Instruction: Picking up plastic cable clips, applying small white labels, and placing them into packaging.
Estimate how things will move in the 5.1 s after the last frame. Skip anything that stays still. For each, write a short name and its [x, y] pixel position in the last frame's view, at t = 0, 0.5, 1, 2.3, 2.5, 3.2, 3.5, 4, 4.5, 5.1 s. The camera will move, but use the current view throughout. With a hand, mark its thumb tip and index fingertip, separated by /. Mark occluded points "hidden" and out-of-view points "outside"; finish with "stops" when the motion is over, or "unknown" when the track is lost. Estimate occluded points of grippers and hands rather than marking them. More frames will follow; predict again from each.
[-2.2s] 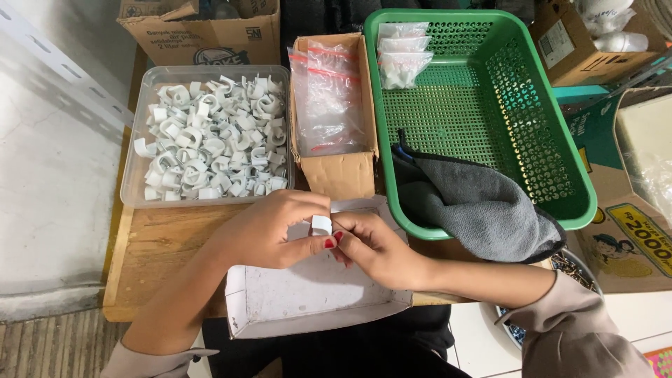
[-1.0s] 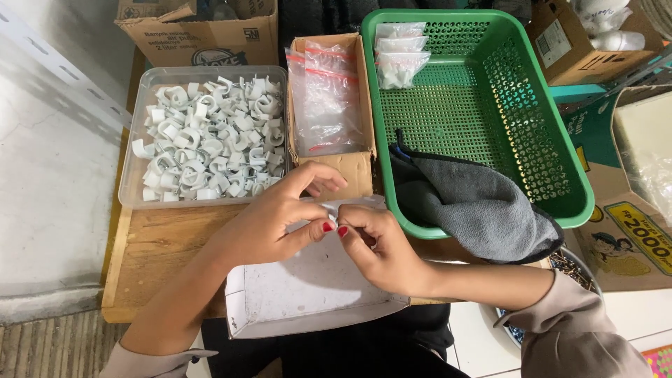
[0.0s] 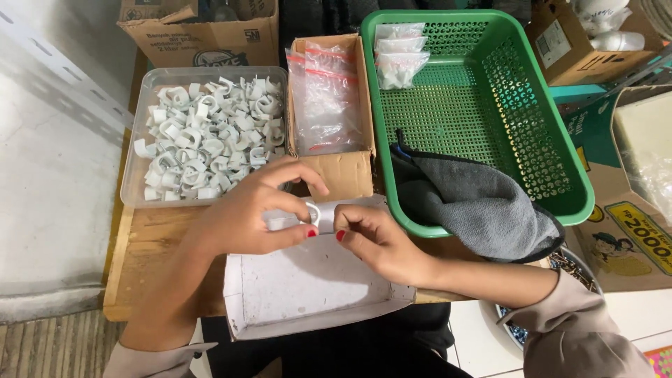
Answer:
white plastic cable clip: [312, 214] [320, 234] [308, 244] [298, 230] stops
white plastic cable clip: hidden hidden hidden [243, 149] [236, 142] [319, 223] [318, 228] [319, 231] [318, 240] [310, 259]
steel nail: [328, 233] [341, 230] [319, 248] [310, 255] [311, 255] [312, 249] stops
left hand: [317, 232]/[301, 228] [315, 249]/[310, 234] [310, 242]/[305, 238] [244, 154]/[256, 149] [238, 145]/[248, 140] [323, 231]/[329, 224] [327, 243]/[336, 211] [321, 237]/[334, 232] [317, 238]/[325, 241] [316, 256]/[317, 255]
right hand: [340, 228]/[350, 246] [337, 231]/[342, 247] [329, 255]/[332, 260] [327, 259]/[321, 260] [327, 260]/[321, 261] [328, 248]/[328, 250] [339, 233]/[337, 247] [343, 224]/[340, 245] [335, 229]/[346, 255] [329, 254]/[332, 260]

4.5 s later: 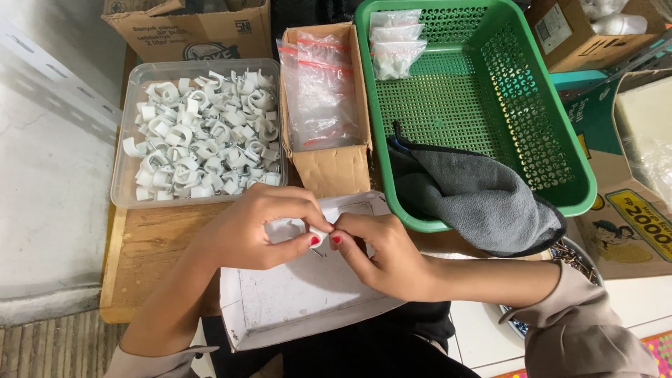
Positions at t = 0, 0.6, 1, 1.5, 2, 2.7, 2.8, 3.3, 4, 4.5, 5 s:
white plastic cable clip: [317, 236] [309, 256] [314, 242] [313, 245] [318, 264] [309, 242] [308, 241] [317, 231] stops
white plastic cable clip: hidden hidden hidden hidden hidden hidden hidden hidden [242, 152] [243, 137] [329, 226]
left hand: [315, 235]/[324, 238] [316, 253]/[316, 252] [308, 235]/[291, 248] [318, 235]/[313, 247] [321, 258]/[315, 263] [307, 241]/[309, 242] [304, 238]/[299, 245] [278, 184]/[294, 165] [254, 163]/[258, 143] [247, 145]/[259, 126] [323, 232]/[326, 230]
right hand: [334, 225]/[346, 252] [328, 251]/[331, 256] [334, 245]/[337, 252] [333, 238]/[343, 257] [347, 262]/[368, 277] [350, 243]/[354, 253] [339, 236]/[350, 250] [334, 247]/[334, 240] [333, 256]/[331, 244] [332, 256]/[329, 241] [335, 241]/[339, 242]

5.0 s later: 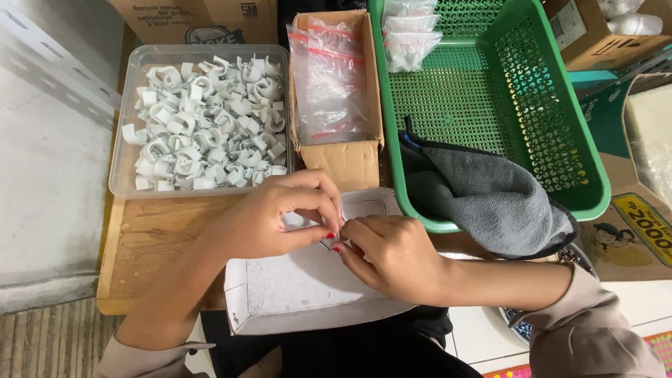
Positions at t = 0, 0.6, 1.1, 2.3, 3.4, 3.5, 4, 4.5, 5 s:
white plastic cable clip: [338, 225] [332, 233] [328, 244] [308, 238] [305, 243] stops
white plastic cable clip: hidden hidden hidden hidden hidden hidden [255, 157] [327, 234] [334, 241]
left hand: [332, 231]/[336, 230] [320, 241]/[336, 227] [316, 241]/[321, 244] [302, 237]/[308, 236] [265, 170]/[264, 138] [265, 172]/[263, 139] [255, 165]/[262, 150] [326, 243]/[321, 241] [335, 276]/[328, 245]
right hand: [342, 241]/[347, 241] [348, 235]/[357, 250] [345, 241]/[355, 259] [355, 242]/[355, 246] [341, 253]/[347, 239] [340, 256]/[347, 239] [339, 261]/[346, 241] [334, 256]/[350, 246] [348, 246]/[355, 248]

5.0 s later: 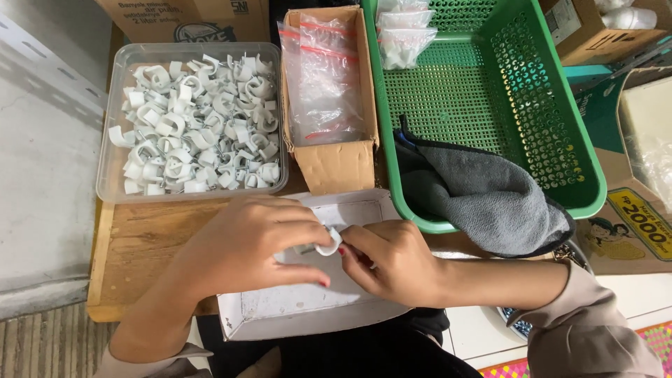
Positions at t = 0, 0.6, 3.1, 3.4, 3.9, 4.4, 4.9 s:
white cardboard tray: [309, 267] [309, 267] [300, 254] stops
white plastic cable clip: [329, 243] [329, 256] hidden outside [451, 282] [445, 276] [447, 269]
left hand: [331, 279]/[323, 248] [333, 265]/[327, 258] unknown
right hand: [344, 247]/[350, 249] [342, 258]/[357, 266] [315, 299]/[306, 296] [433, 328]/[417, 311] [453, 284]/[451, 274] [447, 272]/[447, 266] [446, 272]/[448, 266]

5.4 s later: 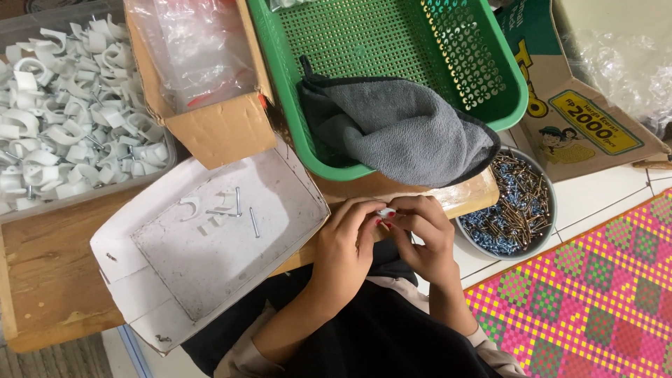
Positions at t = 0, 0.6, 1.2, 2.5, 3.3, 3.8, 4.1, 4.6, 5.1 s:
white cardboard tray: [207, 237] [207, 237] [207, 237] [213, 243] [226, 238] stops
white plastic cable clip: [385, 212] [386, 208] [382, 210] [250, 330] [255, 285] [231, 197] [235, 224] [242, 244] [218, 256]
steel nail: hidden hidden hidden hidden [279, 286] [253, 189] [256, 200] [260, 221] [264, 244]
left hand: [376, 214]/[386, 203] [373, 208]/[384, 198] [372, 212]/[379, 208] [243, 338]/[251, 320] [257, 293]/[246, 291] [236, 209]/[235, 199] [234, 216]/[229, 218] [234, 232]/[243, 238] [222, 257]/[208, 255]
right hand: [388, 217]/[387, 220] [391, 214]/[393, 221] [385, 216]/[389, 225] [297, 259]/[295, 253] [299, 287]/[291, 240] [248, 202]/[259, 207] [248, 209]/[258, 222] [258, 234]/[274, 244] [270, 248]/[307, 250]

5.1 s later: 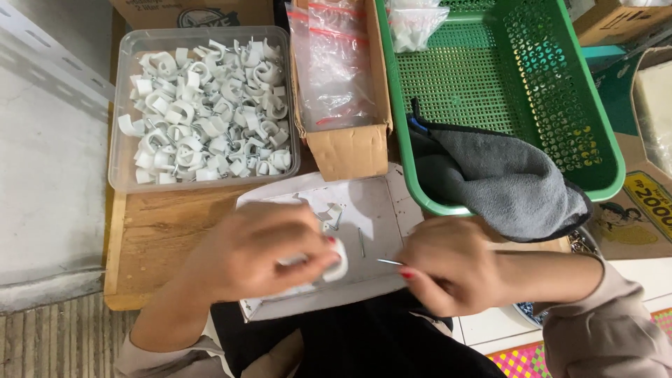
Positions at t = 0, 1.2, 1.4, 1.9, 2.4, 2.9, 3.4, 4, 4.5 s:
white plastic cable clip: [335, 262] [346, 242] stops
white plastic cable clip: hidden [255, 165] [257, 150] [340, 232] [357, 250] [357, 279] [328, 249] [332, 270] [332, 270]
steel nail: [390, 261] [362, 207] stops
steel nail: hidden hidden hidden [357, 218] [370, 247] [374, 270] [364, 248] [355, 226] [355, 226]
left hand: [338, 264]/[330, 260] [270, 167]/[276, 157] [263, 157]/[271, 145] [332, 225]/[335, 226] [353, 252]/[363, 243] [354, 272]/[347, 270] [330, 247]/[337, 246] [314, 220]/[342, 215] [276, 166]/[278, 131]
right hand: [397, 267]/[419, 276] [371, 261]/[361, 261] [373, 263]/[362, 261] [384, 248]/[378, 220] [380, 248]/[377, 241] [380, 265]/[388, 268] [380, 252]/[381, 240] [358, 298]/[381, 282] [353, 294]/[375, 278]

